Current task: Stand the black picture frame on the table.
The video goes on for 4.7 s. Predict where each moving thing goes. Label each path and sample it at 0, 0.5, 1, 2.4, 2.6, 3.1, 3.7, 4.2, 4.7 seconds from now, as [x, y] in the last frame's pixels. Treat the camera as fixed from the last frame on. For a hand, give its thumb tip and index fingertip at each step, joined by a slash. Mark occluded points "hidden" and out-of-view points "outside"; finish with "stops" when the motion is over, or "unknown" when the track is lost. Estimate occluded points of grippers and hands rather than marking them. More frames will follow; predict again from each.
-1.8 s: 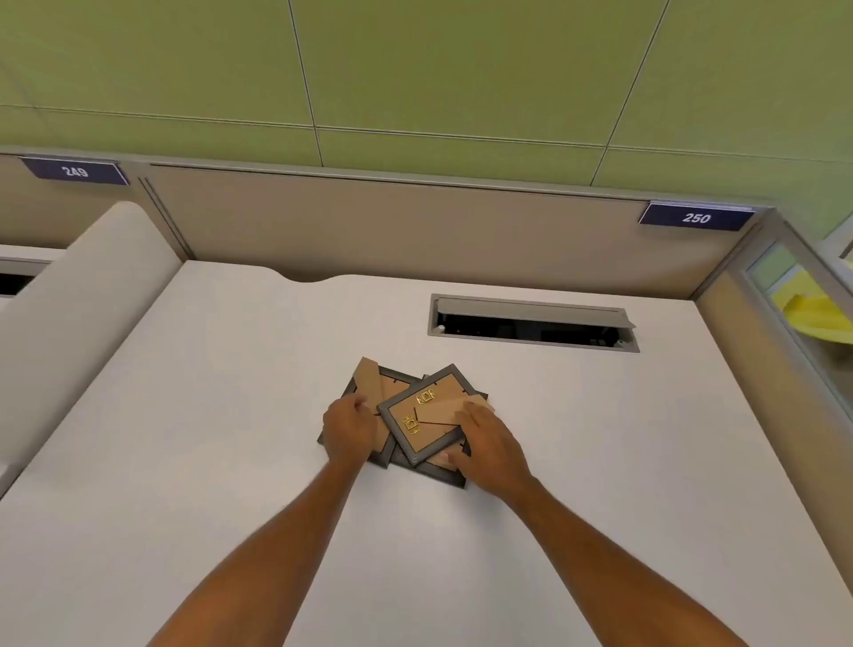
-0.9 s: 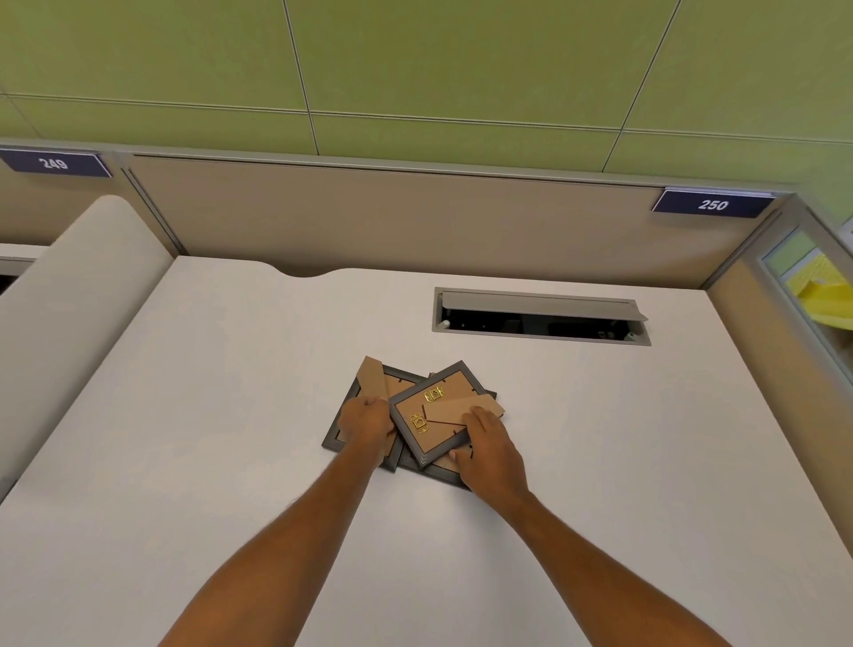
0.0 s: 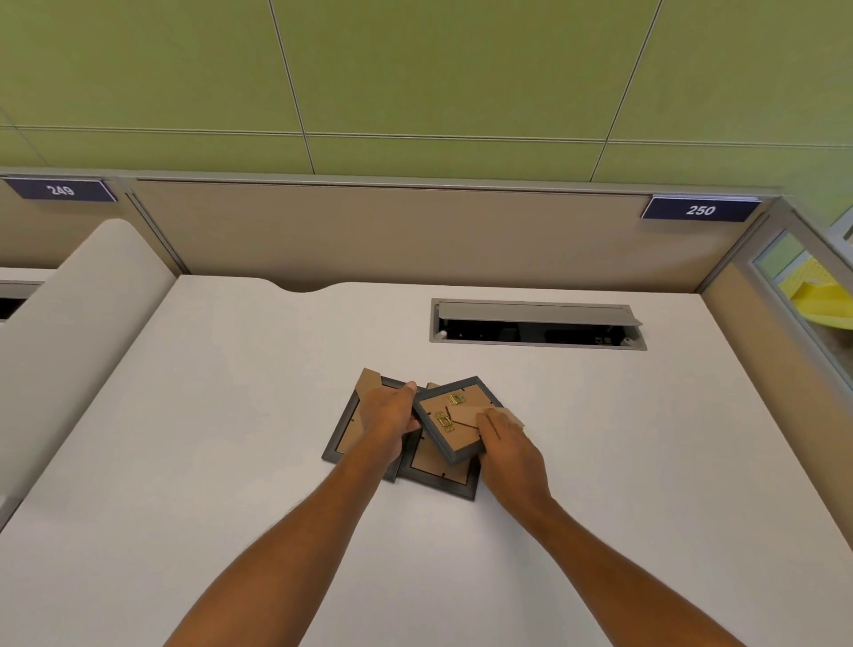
black picture frame with flower pot print: [461, 416] [471, 381] [490, 392] [580, 409] [583, 401] [583, 385] stops
left hand: [410, 383]/[415, 401] [420, 348]/[437, 367] [440, 351]/[464, 369] [541, 354]/[567, 374] [547, 351]/[567, 371] [558, 333]/[581, 348] [557, 338]/[568, 350] [533, 347]/[528, 361] [465, 370]/[480, 389]
right hand: [488, 452]/[486, 420] [506, 408]/[508, 392] [512, 393]/[516, 377] [624, 370]/[599, 388] [636, 358]/[606, 376] [636, 352]/[609, 365] [632, 358]/[607, 370] [643, 364]/[614, 371] [629, 412]/[609, 419]

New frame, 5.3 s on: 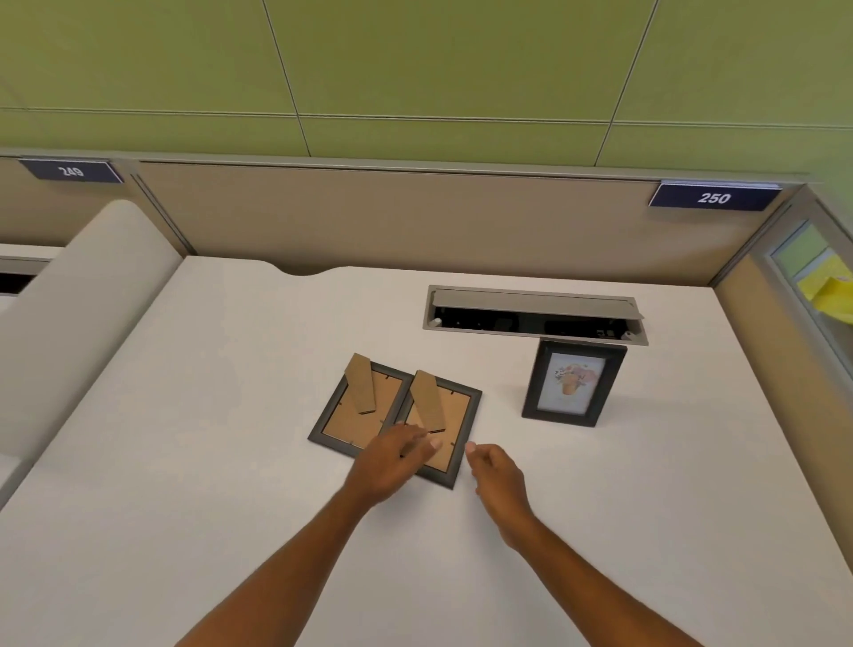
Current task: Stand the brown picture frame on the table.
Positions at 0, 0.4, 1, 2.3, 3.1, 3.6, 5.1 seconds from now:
brown picture frame with donut print: [437, 426] [437, 424] [442, 428] [445, 435] [450, 434] [450, 417] [452, 413]
left hand: [437, 438]/[433, 446] [456, 464]/[452, 457] [435, 474]/[424, 449] [414, 474]/[419, 447] [397, 449]/[410, 429] [392, 418]/[404, 409] [403, 362]/[439, 384]
right hand: [470, 445]/[466, 459] [464, 453]/[466, 449] [468, 451]/[473, 452] [479, 445]/[482, 446] [487, 439]/[493, 432] [502, 410]/[487, 415] [494, 390]/[479, 392]

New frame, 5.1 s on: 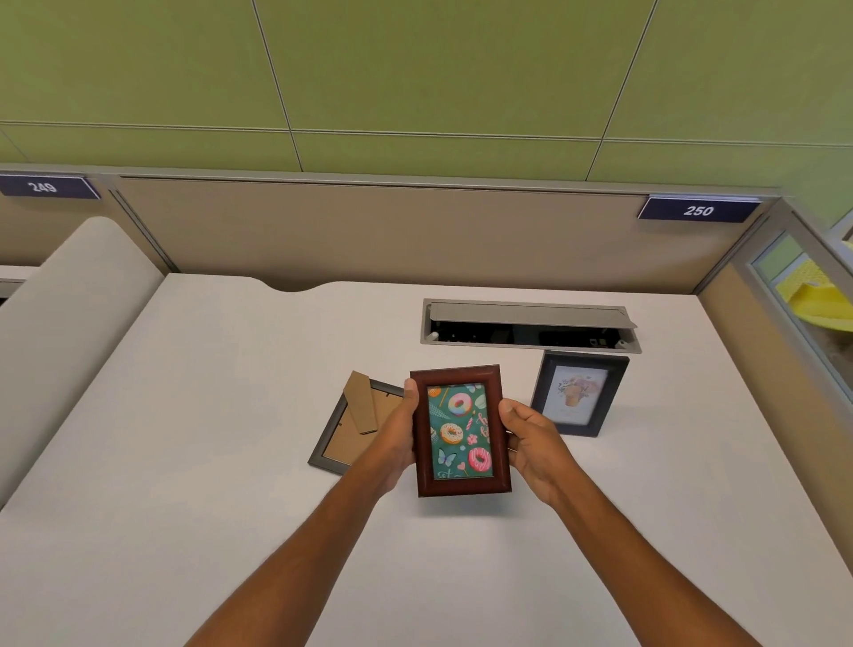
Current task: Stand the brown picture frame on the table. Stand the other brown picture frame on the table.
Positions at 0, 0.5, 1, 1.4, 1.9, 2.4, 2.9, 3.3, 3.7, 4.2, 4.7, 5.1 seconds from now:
brown picture frame with donut print: [460, 431] [466, 393] [474, 385] stops
brown picture frame with birthday print: [357, 427] [357, 427] [357, 427] [357, 427] [357, 427] [357, 427] [357, 427] [365, 430] [362, 431] [361, 417] [361, 398] [364, 396]
left hand: [410, 381]/[446, 401] [424, 337]/[461, 360] [437, 334]/[461, 341] [438, 336]/[461, 344] [429, 344]/[451, 353] [374, 367]/[392, 375] [310, 417]/[322, 432] [312, 432]/[320, 443] [305, 438]/[313, 439] [293, 446]/[316, 423] [315, 410]/[318, 387] [310, 387]/[312, 370]
right hand: [503, 407]/[487, 409] [502, 386]/[496, 379] [485, 402]/[496, 376] [479, 403]/[497, 373] [482, 436]/[517, 390] [464, 468]/[489, 423] [390, 498]/[405, 466] [370, 488]/[392, 465] [378, 481]/[389, 468] [390, 468]/[392, 442] [390, 426]/[389, 400] [397, 403]/[390, 386]

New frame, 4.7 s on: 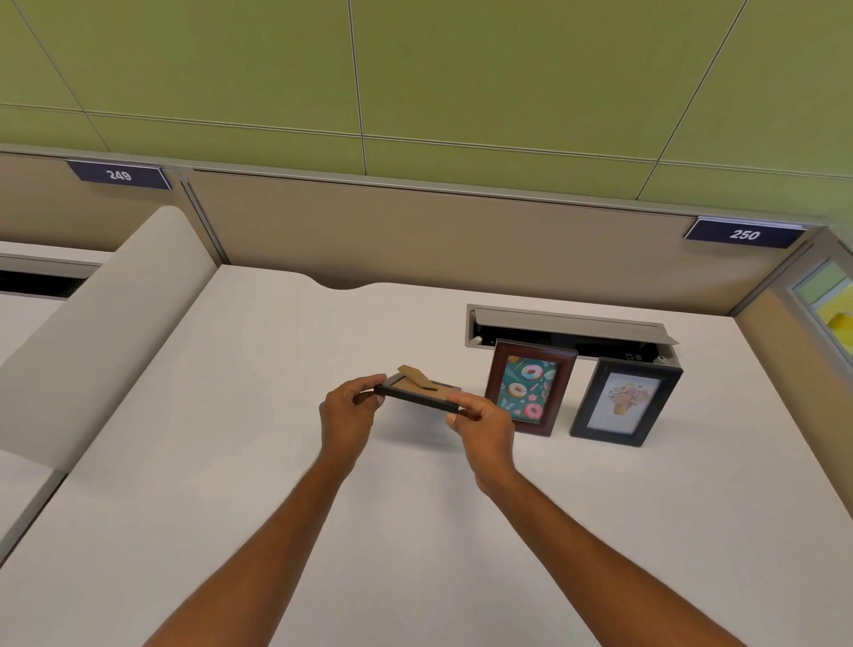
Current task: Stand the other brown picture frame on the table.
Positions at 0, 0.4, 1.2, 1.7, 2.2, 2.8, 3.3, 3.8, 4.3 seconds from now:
brown picture frame with birthday print: [420, 392] [425, 389] [413, 414] [417, 403] [419, 394] [424, 369] [416, 371] stops
left hand: [379, 400]/[384, 378] [378, 376]/[381, 360] [370, 373]/[390, 389] [373, 369]/[395, 380] [374, 350]/[399, 364] [386, 320]/[409, 337] [378, 331]/[400, 344] [356, 365]/[367, 380] [414, 415]/[432, 433]
right hand: [451, 419]/[451, 394] [461, 397]/[456, 380] [458, 363]/[452, 368] [453, 368]/[428, 384] [460, 353]/[433, 364] [473, 325]/[439, 336] [464, 329]/[430, 344] [451, 382]/[458, 381] [495, 421]/[499, 411]

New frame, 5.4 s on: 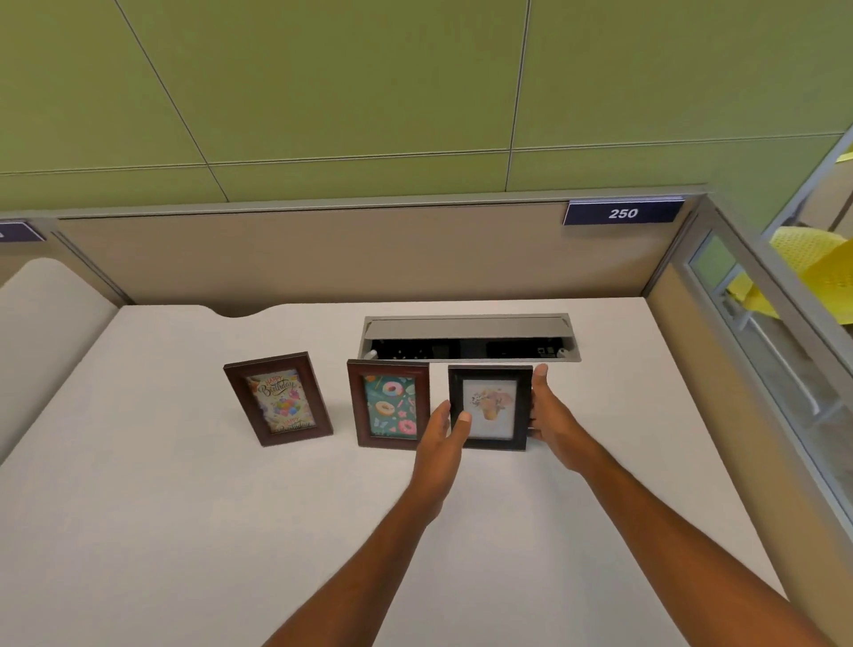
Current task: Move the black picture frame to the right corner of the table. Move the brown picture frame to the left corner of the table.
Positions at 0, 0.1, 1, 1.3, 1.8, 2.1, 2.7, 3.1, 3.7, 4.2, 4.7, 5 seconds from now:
black picture frame with flower pot print: [489, 407] [489, 409] [596, 364] [636, 318] [634, 302] stops
left hand: [467, 415]/[448, 402] [467, 415]/[448, 401] [578, 349]/[568, 343] [619, 298]/[613, 301] [617, 272]/[613, 281] [613, 272]/[611, 279] [616, 276]/[596, 278] [621, 320]/[604, 316] [484, 386]/[491, 384] [302, 438]/[314, 441] [213, 440]/[222, 426] [213, 419]/[219, 404]
right hand: [538, 368]/[513, 385] [538, 366]/[508, 383] [675, 325]/[623, 333] [718, 278]/[670, 289] [705, 267]/[663, 276] [702, 267]/[663, 274] [717, 278]/[669, 296] [706, 327]/[665, 339] [555, 377]/[528, 386] [376, 417]/[372, 421] [286, 415]/[311, 389] [298, 401]/[321, 377]

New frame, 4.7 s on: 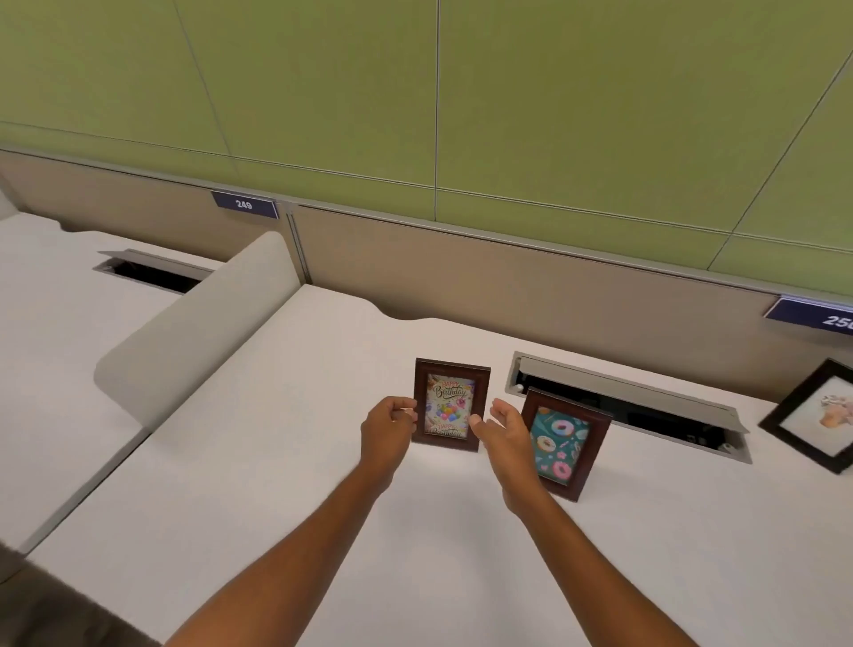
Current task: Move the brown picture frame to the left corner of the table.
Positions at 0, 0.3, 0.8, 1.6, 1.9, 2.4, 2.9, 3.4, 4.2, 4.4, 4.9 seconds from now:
brown picture frame with birthday print: [449, 406] [449, 406] [451, 406] [370, 333] [335, 306] [312, 276] [307, 285] [303, 285] stops
left hand: [407, 420]/[416, 411] [403, 402]/[406, 390] [406, 395]/[413, 390] [330, 328]/[336, 324] [298, 301]/[304, 298] [276, 272]/[283, 269] [272, 276]/[278, 276] [271, 278]/[276, 277] [270, 326]/[274, 318] [278, 340]/[286, 331] [321, 396]/[332, 390]
right hand: [475, 419]/[492, 403] [477, 410]/[494, 394] [485, 400]/[480, 396] [400, 321]/[394, 323] [357, 290]/[354, 295] [345, 248]/[325, 280] [330, 248]/[310, 274] [326, 250]/[308, 271] [350, 290]/[345, 305] [355, 308]/[349, 323] [396, 390]/[390, 394]

